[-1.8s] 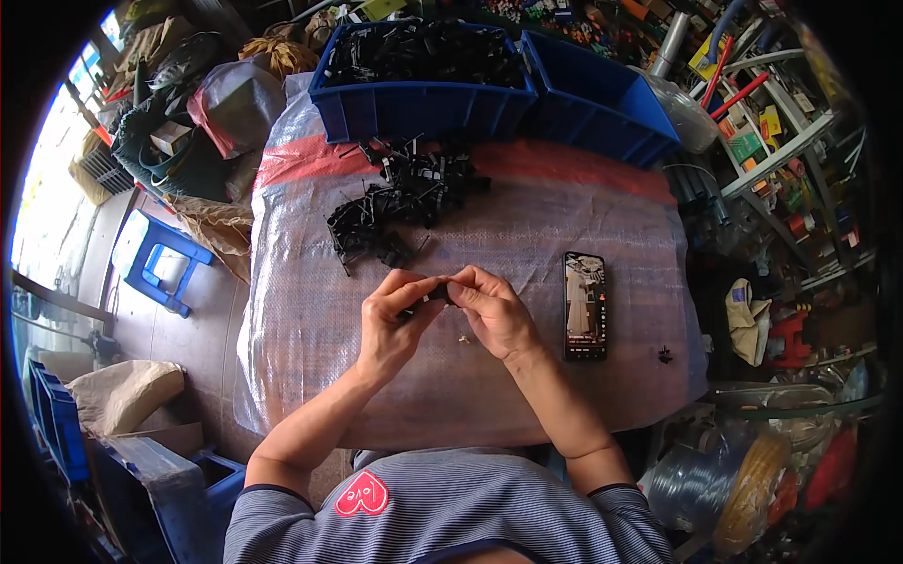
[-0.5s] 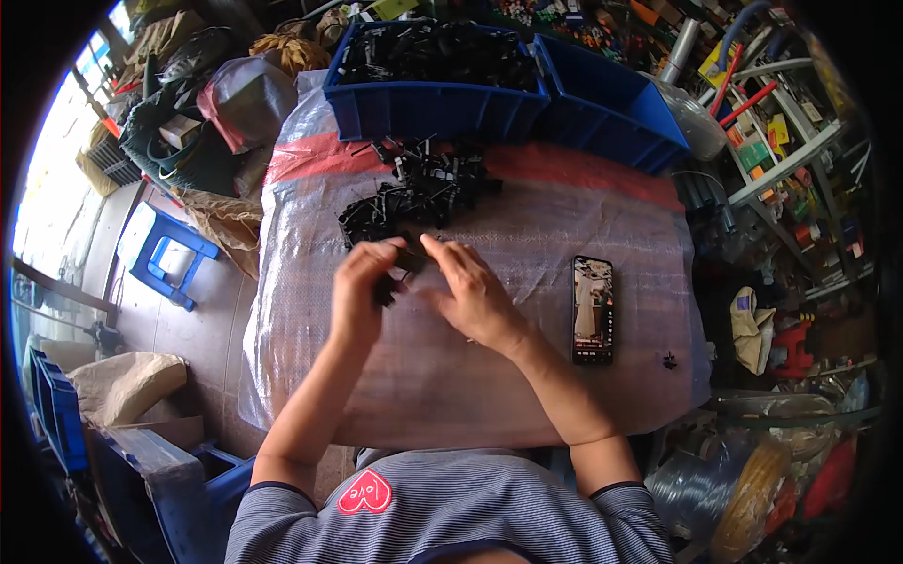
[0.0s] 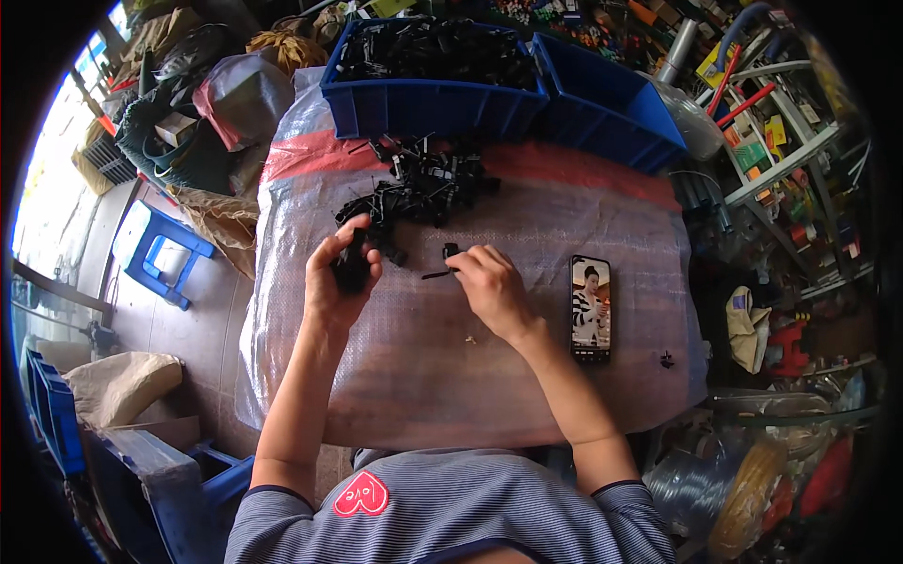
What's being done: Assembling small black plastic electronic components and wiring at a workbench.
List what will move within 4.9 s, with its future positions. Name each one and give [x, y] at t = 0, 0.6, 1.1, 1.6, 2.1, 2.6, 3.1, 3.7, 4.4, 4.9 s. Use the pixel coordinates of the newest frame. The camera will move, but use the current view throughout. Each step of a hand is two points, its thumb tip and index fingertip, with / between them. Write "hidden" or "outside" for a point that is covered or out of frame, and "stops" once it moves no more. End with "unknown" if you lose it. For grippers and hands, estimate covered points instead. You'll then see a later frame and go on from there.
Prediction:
bunch of black plastic components: [350, 266] [405, 304] [413, 302] [412, 307] [395, 304] [412, 323] [399, 246] hidden hidden hidden
black plastic component: [451, 257] [442, 277] [454, 286] [448, 296] [434, 284] [451, 297] hidden hidden hidden hidden
pile of black plastic components: [419, 192] [419, 192] [419, 192] [419, 192] [419, 192] [419, 192] [419, 192] [419, 192] [435, 198] [454, 191]
left hand: [343, 237]/[360, 225] [423, 272]/[429, 280] [442, 294]/[437, 285] [442, 305]/[444, 288] [418, 272]/[419, 275] [443, 298]/[439, 296] [420, 198]/[414, 199] outside [396, 238]/[391, 204] [406, 267]/[408, 240]
right hand: [461, 273]/[452, 261] [471, 289]/[462, 279] [466, 283]/[464, 271] [462, 290]/[461, 290] [444, 319]/[445, 276] [452, 307]/[449, 280] [452, 294]/[468, 245] [446, 303]/[450, 280] [466, 294]/[466, 272] [447, 281]/[451, 254]

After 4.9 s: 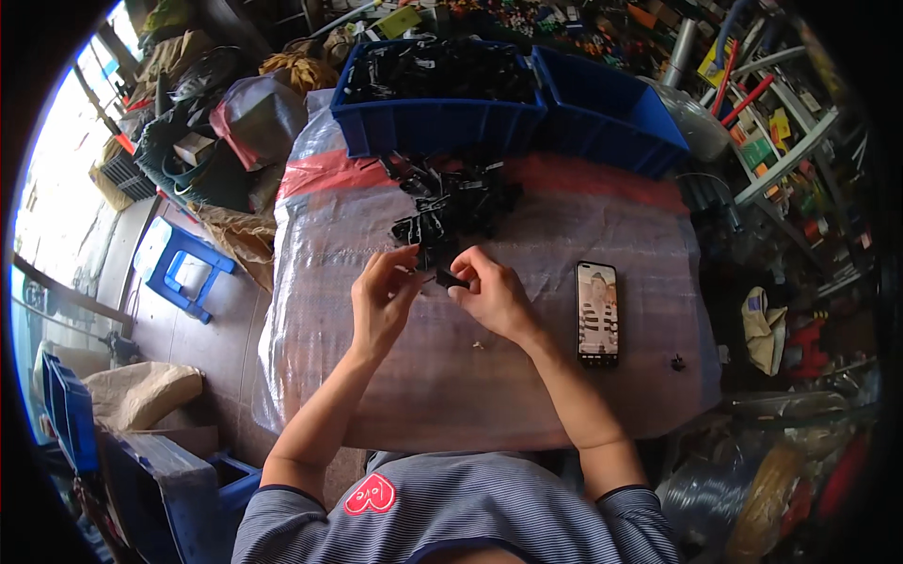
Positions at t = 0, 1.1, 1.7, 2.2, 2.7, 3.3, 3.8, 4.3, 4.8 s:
black plastic component: [450, 279] [465, 292] [458, 304] [456, 304] [465, 309] [379, 257] [431, 325] stops
black plastic component: hidden hidden hidden hidden hidden [433, 256] [468, 278] [461, 296] [457, 306]
left hand: [417, 277]/[419, 251] [451, 301]/[458, 294] [452, 310]/[456, 293] [438, 292]/[444, 300] [457, 308]/[454, 300] [371, 263]/[368, 258] [434, 288]/[445, 284] [453, 304]/[448, 298] [457, 317]/[451, 299]
right hand: [457, 290]/[461, 264] [487, 279]/[486, 260] [470, 304]/[462, 302] [460, 327]/[458, 287] [457, 316]/[461, 292] [447, 270]/[433, 249] [482, 281]/[488, 275] [476, 285]/[478, 264] [467, 301]/[463, 301]

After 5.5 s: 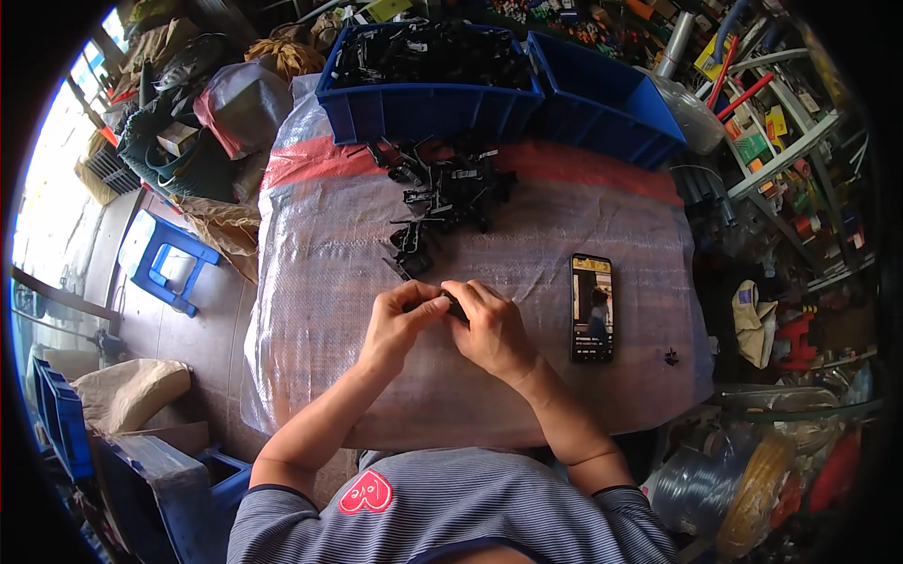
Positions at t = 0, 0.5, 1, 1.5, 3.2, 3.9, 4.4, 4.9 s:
black plastic component: [374, 298] [346, 282] [372, 296] [421, 314] [413, 318] [409, 316] [410, 318] [415, 333]
black plastic component: [453, 303] [368, 245] hidden hidden hidden hidden hidden hidden
black plastic component: hidden [406, 245] [466, 248] [443, 290] [449, 299] [443, 296] [444, 299] [447, 302]
left hand: [445, 300]/[442, 300] [350, 245]/[351, 248] [379, 267]/[382, 255] [440, 306]/[442, 265] [447, 312]/[446, 294] [442, 306]/[443, 288] [443, 309]/[442, 290] [438, 296]/[442, 300]
right hand: [450, 313]/[449, 285] [410, 274]/[402, 246] [467, 254]/[467, 237] [442, 305]/[456, 274] [468, 290]/[461, 292] [463, 295]/[457, 292] [463, 294]/[454, 291] [444, 317]/[446, 280]

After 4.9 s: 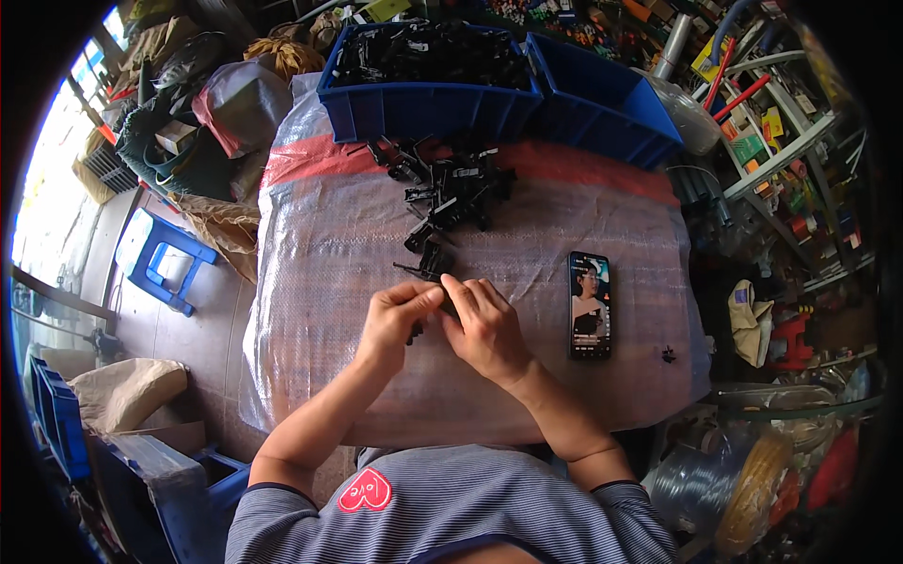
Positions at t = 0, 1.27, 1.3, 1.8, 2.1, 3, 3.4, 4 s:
black plastic component: [415, 330] [388, 303] [392, 306] [417, 316] [406, 306] [422, 329] [422, 312] hidden
black plastic component: hidden [472, 261] [470, 265] [453, 286] [439, 289] [454, 303] [448, 283] hidden
black plastic component: [433, 261] [433, 261] [433, 261] [433, 261] [433, 261] [433, 261] [450, 272] [472, 287]
left hand: [438, 293]/[442, 297] [394, 265]/[400, 261] [404, 269]/[409, 267] [442, 294]/[441, 288] [440, 302]/[437, 283] [445, 304]/[443, 301] [440, 270]/[437, 268] [360, 48]/[368, 41]
right hand: [443, 314]/[447, 277] [476, 260]/[473, 254] [479, 260]/[475, 252] [472, 273]/[472, 254] [454, 289]/[453, 285] [455, 312]/[451, 283] [452, 296]/[455, 264] [471, 285]/[473, 261]

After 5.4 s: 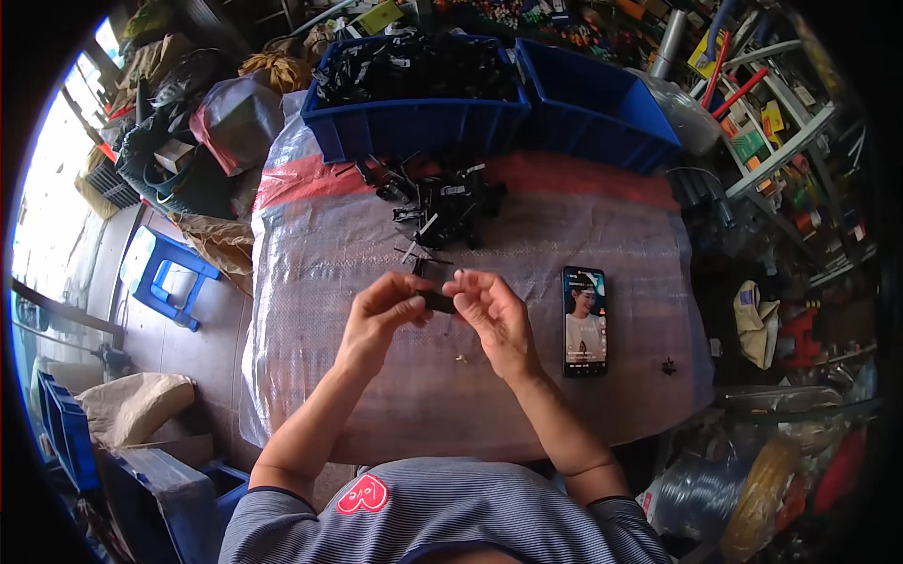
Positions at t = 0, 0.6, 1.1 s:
black plastic component: [439, 300] [442, 312] [446, 319]
left hand: [419, 297]/[425, 290] [440, 325]/[438, 306] [427, 305]/[432, 311]
right hand: [460, 298]/[459, 282] [457, 308]/[452, 308] [440, 336]/[443, 298]

